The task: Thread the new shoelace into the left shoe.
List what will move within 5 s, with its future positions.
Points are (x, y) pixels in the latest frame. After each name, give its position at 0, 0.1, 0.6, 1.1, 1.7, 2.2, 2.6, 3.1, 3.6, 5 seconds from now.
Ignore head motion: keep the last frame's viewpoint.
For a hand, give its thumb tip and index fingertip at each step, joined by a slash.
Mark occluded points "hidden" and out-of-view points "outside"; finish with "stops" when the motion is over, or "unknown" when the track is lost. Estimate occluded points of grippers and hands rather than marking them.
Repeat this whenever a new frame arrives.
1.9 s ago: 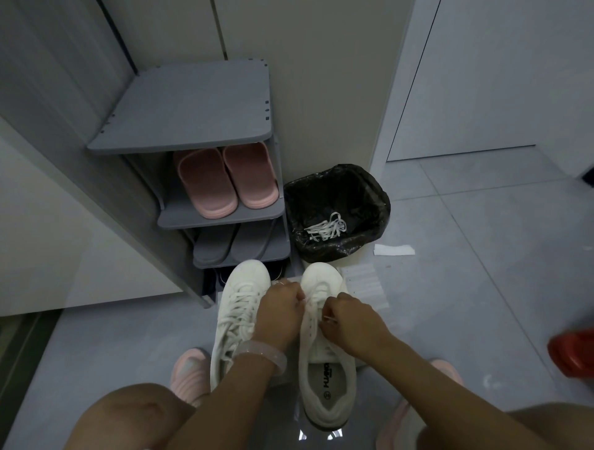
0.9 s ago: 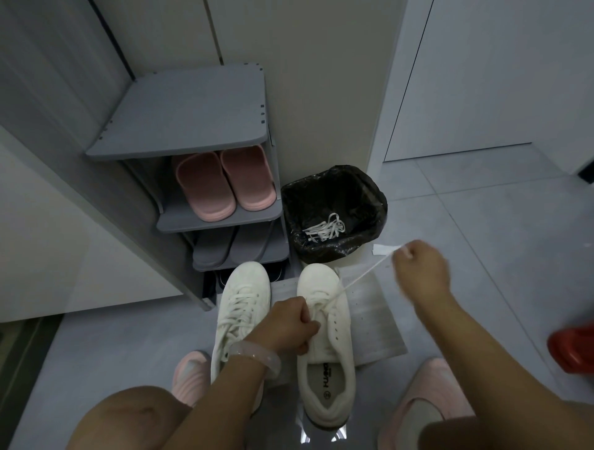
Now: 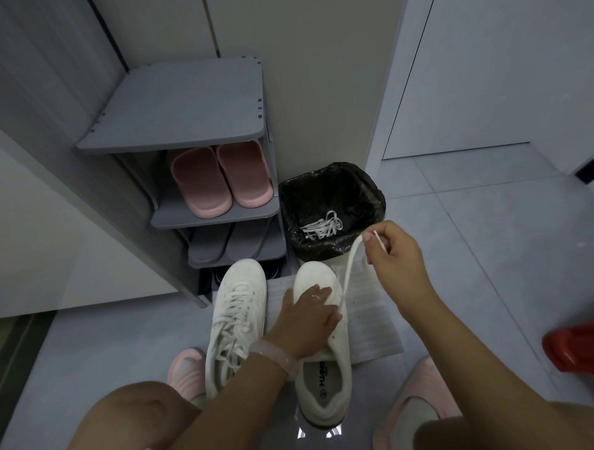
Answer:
white shoelace: (344, 289) (344, 292) (320, 302) (321, 301) (319, 300) (317, 299) (318, 299) (318, 295) (320, 302) (319, 305)
left hand: (335, 310)/(335, 301) (332, 313)/(333, 293) (243, 243)/(252, 249) (320, 320)/(318, 331) (327, 318)/(334, 317) (329, 316)/(334, 315) (334, 317)/(338, 320) (317, 301)/(327, 308) (310, 295)/(300, 301) (323, 317)/(310, 316)
right hand: (366, 232)/(360, 238) (368, 231)/(362, 237) (378, 233)/(365, 247) (353, 306)/(338, 293) (341, 299)/(331, 288) (342, 310)/(328, 295) (335, 308)/(336, 299) (323, 322)/(319, 296) (321, 322)/(337, 272) (330, 309)/(329, 318)

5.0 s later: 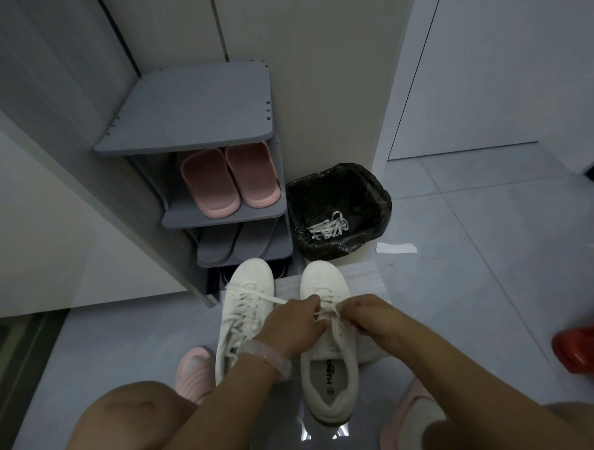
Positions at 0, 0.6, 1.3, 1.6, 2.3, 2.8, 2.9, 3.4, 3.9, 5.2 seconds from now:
white shoelace: (327, 303) (324, 305) (327, 303) (327, 303) (339, 294) (329, 284) (320, 286) (314, 281) (325, 288) (326, 293)
left hand: (330, 315)/(317, 314) (324, 310)/(315, 324) (297, 310)/(296, 304) (273, 256)/(275, 259) (278, 310)/(280, 315) (288, 269)/(297, 275) (296, 274)/(302, 277) (312, 287)/(312, 285) (313, 296)/(317, 305) (325, 325)/(313, 306)
right hand: (337, 307)/(337, 316) (322, 323)/(320, 288) (386, 242)/(380, 247) (379, 284)/(391, 274) (387, 241)/(394, 231) (345, 278)/(343, 267) (331, 277)/(329, 275) (317, 291)/(319, 299) (335, 304)/(337, 317) (338, 292)/(336, 301)

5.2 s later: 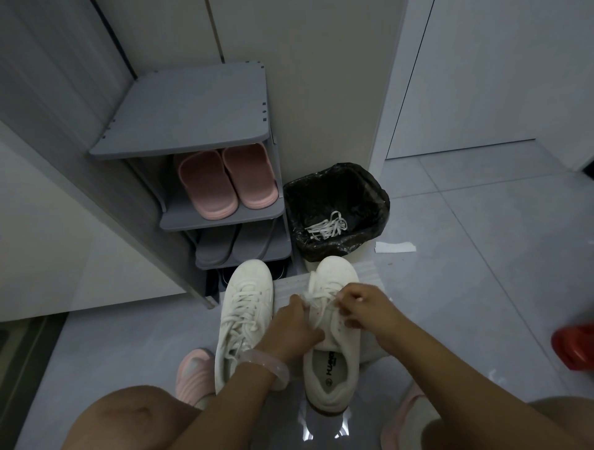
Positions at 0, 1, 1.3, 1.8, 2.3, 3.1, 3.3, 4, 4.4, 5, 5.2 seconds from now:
white shoelace: (324, 294) (325, 297) (327, 303) (331, 295) (351, 302) (296, 291) (292, 291) (333, 270) (318, 290) stops
left hand: (324, 326)/(311, 307) (306, 316)/(294, 308) (310, 318)/(298, 307) (322, 310)/(319, 290) (350, 311)/(340, 315) (266, 255)/(278, 261) (243, 250)/(254, 253) (334, 279)/(338, 294) (283, 259)/(292, 258) (322, 315)/(332, 313) (324, 316)/(331, 311)
right hand: (337, 293)/(334, 302) (357, 276)/(354, 271) (404, 284)/(409, 290) (387, 248)/(389, 255) (367, 248)/(371, 252) (296, 312)/(304, 308) (293, 294)/(302, 306) (374, 206)/(355, 215) (426, 224)/(413, 227) (348, 310)/(344, 315) (350, 307)/(345, 312)

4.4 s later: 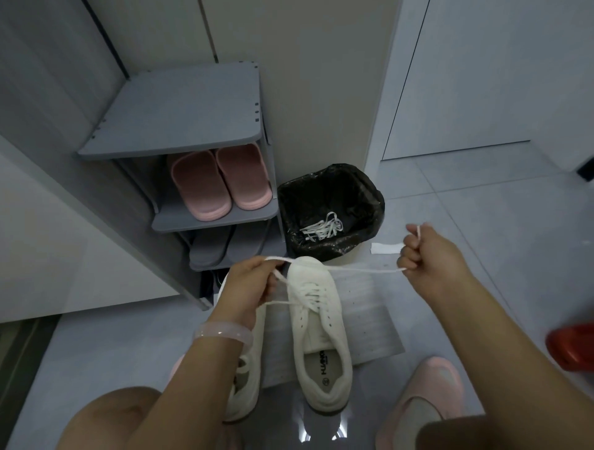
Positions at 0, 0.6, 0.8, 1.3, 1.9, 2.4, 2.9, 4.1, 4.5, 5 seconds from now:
white shoelace: (311, 292) (312, 293) (312, 293) (312, 294) (312, 294) (306, 294) (311, 300) (309, 295) (306, 302) (298, 297)
left hand: (276, 261)/(285, 260) (316, 317)/(326, 315) (318, 318)/(325, 312) (320, 316)/(326, 313) (321, 316)/(323, 321) (284, 269)/(291, 277) (303, 319)/(291, 321) (317, 314)/(311, 329) (291, 270)/(300, 295) (283, 239)/(272, 272)
right hand: (419, 225)/(406, 228) (342, 312)/(338, 317) (343, 309)/(339, 314) (333, 309)/(333, 311) (330, 325)/(334, 317) (319, 330)/(311, 298) (316, 337)/(316, 271) (322, 307)/(317, 310) (310, 311)/(310, 289) (306, 331)/(309, 288)

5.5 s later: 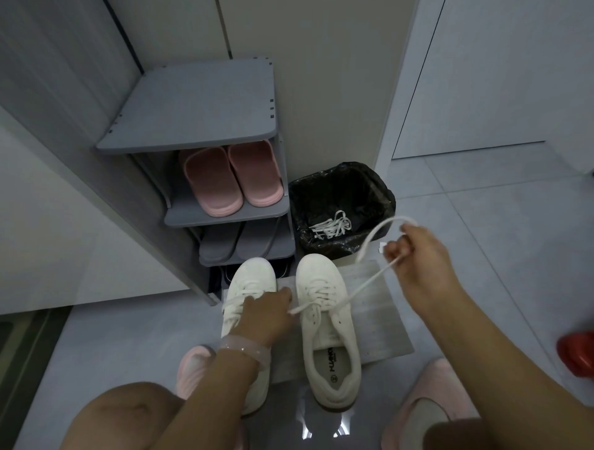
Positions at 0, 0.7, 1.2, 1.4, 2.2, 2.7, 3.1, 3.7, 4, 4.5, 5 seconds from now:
white shoelace: (325, 300) (323, 291) (331, 295) (334, 294) (325, 284) (319, 291) (323, 288) (323, 287) (323, 287) (329, 298) (324, 294)
left hand: (292, 303)/(291, 295) (288, 273)/(297, 271) (246, 291)/(255, 291) (271, 284)/(277, 279) (315, 285)/(307, 296) (300, 308)/(307, 308) (299, 301)/(303, 303) (306, 306)/(309, 310) (312, 308)/(313, 312) (314, 324)/(297, 290) (315, 302)/(313, 305)
right hand: (402, 230)/(398, 232) (339, 264)/(338, 266) (430, 226)/(422, 218) (400, 217)/(387, 219) (358, 230)/(339, 227) (329, 277)/(321, 271) (329, 309)/(327, 323) (324, 315)/(316, 318) (315, 310)/(311, 310) (444, 243)/(445, 233) (328, 318)/(340, 313)

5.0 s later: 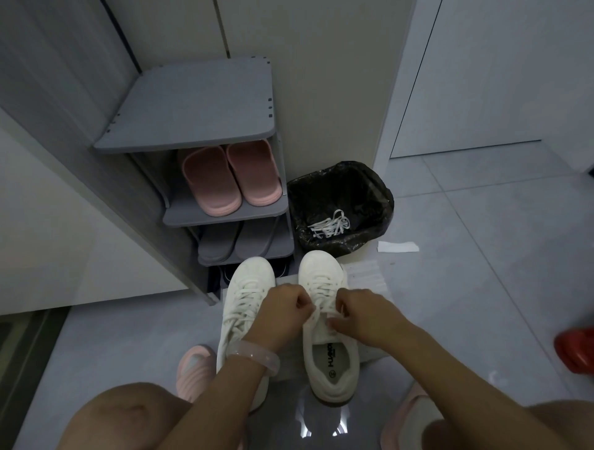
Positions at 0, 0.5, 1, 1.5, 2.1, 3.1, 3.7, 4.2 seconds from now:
white shoelace: (323, 293) (324, 293) (328, 296) (347, 295) (355, 293) (325, 296) stops
left hand: (315, 301)/(312, 304) (322, 304)/(310, 306) (323, 311)/(315, 312) (342, 299)/(333, 294) (345, 287)/(351, 304) (323, 309)/(324, 310) (329, 314)/(336, 316) (331, 311)/(339, 313)
right hand: (327, 317)/(340, 311) (336, 312)/(344, 309) (368, 265)/(378, 272) (361, 290)/(365, 288) (373, 267)/(371, 277) (361, 301)/(348, 305) (354, 306)/(356, 309) (350, 310)/(352, 316)

